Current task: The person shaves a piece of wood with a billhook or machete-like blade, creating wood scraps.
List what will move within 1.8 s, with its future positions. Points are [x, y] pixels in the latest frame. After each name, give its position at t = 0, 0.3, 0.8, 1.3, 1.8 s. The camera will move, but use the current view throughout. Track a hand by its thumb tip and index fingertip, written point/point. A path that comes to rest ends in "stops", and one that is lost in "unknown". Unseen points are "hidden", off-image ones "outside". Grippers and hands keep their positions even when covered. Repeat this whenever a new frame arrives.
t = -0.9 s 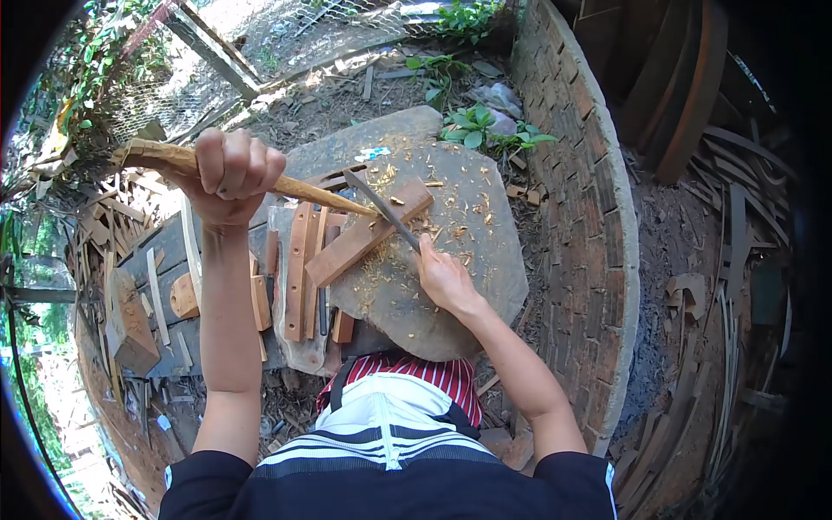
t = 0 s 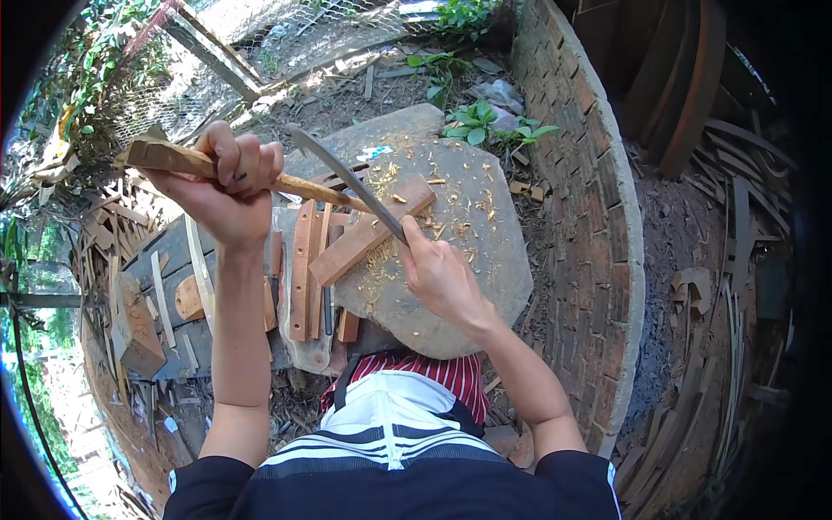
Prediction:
long wooden stick: [266, 179] [264, 180] [268, 176] [272, 165] [287, 158]
curved billhook blade: [365, 195] [378, 203] [388, 207] stops
left hand: [133, 165]/[213, 178] [131, 174]/[214, 182] [133, 174]/[214, 175] [140, 157]/[228, 164] [150, 141]/[246, 158]
right hand: [406, 253]/[410, 224] [409, 255]/[415, 228] [416, 259]/[420, 241] stops

